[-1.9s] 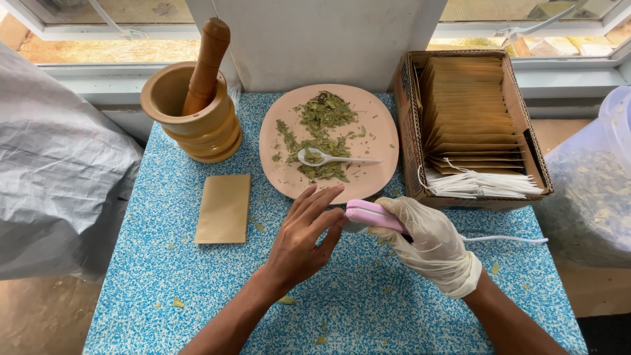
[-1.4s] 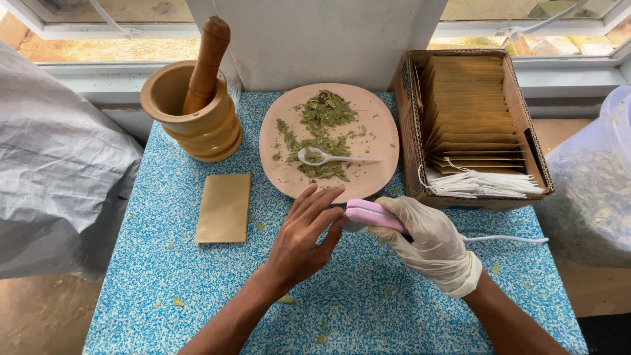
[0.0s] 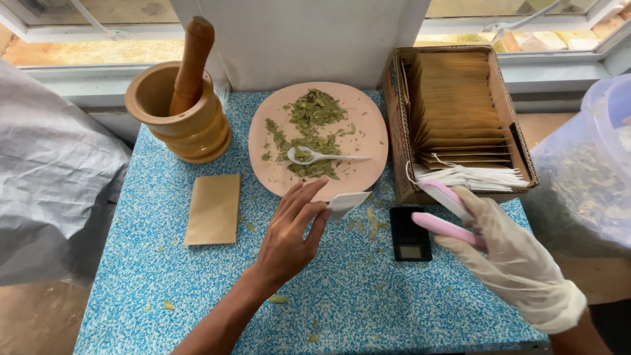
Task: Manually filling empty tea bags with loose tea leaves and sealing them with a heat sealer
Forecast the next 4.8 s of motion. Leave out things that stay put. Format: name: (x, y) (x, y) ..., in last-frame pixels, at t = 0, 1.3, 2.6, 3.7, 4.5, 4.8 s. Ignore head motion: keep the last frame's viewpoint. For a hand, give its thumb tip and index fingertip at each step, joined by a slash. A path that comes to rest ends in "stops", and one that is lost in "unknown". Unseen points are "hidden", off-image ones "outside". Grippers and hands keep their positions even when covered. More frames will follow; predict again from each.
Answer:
pink heat sealer: (461, 225) (497, 257) stops
white tea bag: (344, 205) (342, 205) (333, 218) (188, 187) stops
left hand: (329, 215)/(329, 208) (329, 210)/(331, 211) (322, 215)/(333, 221) (199, 177)/(196, 178) stops
right hand: (444, 240)/(456, 184) (346, 206)/(351, 182) (323, 220)/(326, 212) (227, 183)/(229, 171) (217, 191)/(229, 170) (222, 183)/(228, 167)

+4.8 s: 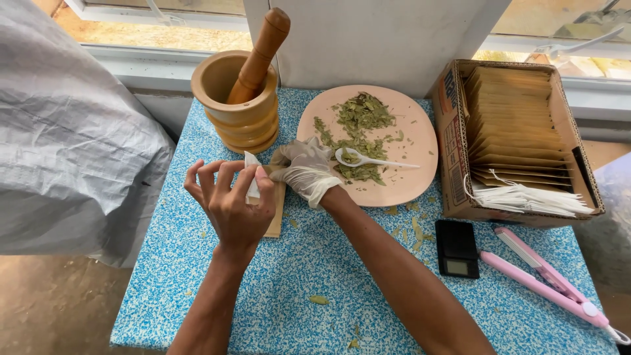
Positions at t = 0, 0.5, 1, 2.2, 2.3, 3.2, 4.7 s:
white tea bag: (252, 177) (252, 177) (240, 178) (330, 223) (331, 225) (344, 235) (357, 247)
brown paper envelope: (270, 205) (271, 203) (292, 179) (365, 215) (368, 221) (375, 222) (380, 221)
left hand: (257, 171)/(260, 169) (256, 172)/(258, 170) (246, 172)/(245, 170) (358, 213)/(350, 216) (357, 215)/(353, 217) (364, 224)/(362, 219) (361, 224)/(362, 224)
right hand: (267, 177)/(273, 160) (263, 170)/(266, 163) (295, 148)/(299, 136) (361, 237)/(363, 206) (361, 243)/(362, 210) (368, 227)/(365, 216) (368, 229)/(360, 211)

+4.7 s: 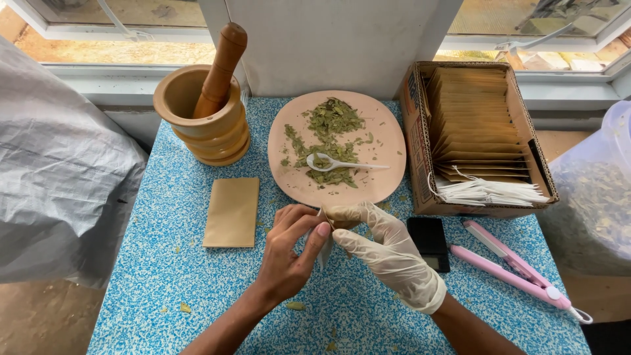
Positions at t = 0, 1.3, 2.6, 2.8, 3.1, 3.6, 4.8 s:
brown paper envelope: (335, 225) (338, 239) (338, 241) (338, 242) (337, 242) (338, 242) (337, 236)

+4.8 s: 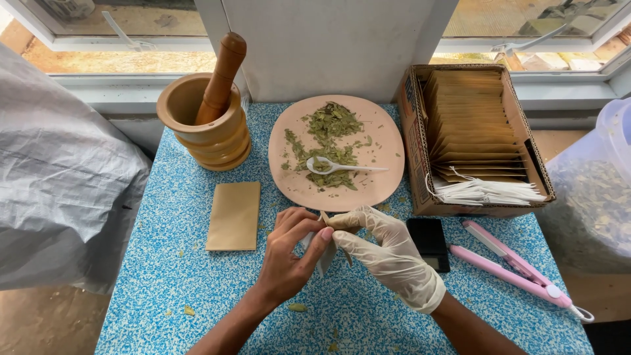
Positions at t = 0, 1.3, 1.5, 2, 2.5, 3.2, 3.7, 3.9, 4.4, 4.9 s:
white tea bag: (323, 254) (324, 253) (324, 254) (325, 254) (310, 239) (319, 224) (318, 224) (321, 225) (319, 229) (318, 232)
brown paper envelope: (336, 237) (339, 232) (339, 240) (340, 243) (336, 236) (348, 258) stops
right hand: (334, 235)/(328, 222) (333, 239)/(332, 225) (335, 234)/(332, 224) (336, 234)/(333, 226) (322, 257)/(320, 218) (344, 234)/(342, 211) (347, 232)/(344, 226) (350, 228)/(343, 225) (343, 234)/(341, 233) (344, 236)/(343, 231)

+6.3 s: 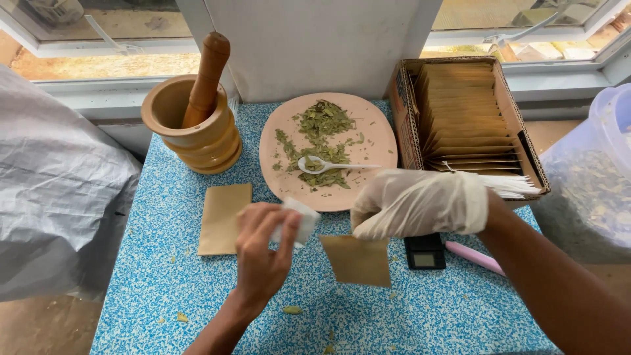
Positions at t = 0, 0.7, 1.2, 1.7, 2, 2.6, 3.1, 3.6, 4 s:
white tea bag: (299, 221) (299, 242) (292, 247) (295, 248) (293, 248) (312, 225) (305, 234) stops
brown paper envelope: (357, 260) (322, 237) (319, 237) (319, 232) (318, 233) (334, 268) (329, 247) stops
left hand: (297, 221)/(295, 217) (328, 237)/(316, 234) (318, 233)/(317, 237) (317, 235)/(316, 240) (312, 233)/(311, 240) (303, 238)/(318, 237) (327, 239)/(317, 235) stops
right hand: (363, 231)/(376, 243) (335, 241)/(341, 252) (335, 236)/(347, 253) (327, 231)/(331, 232) (327, 235)/(323, 229) (359, 228)/(355, 236) (345, 231)/(346, 218) stops

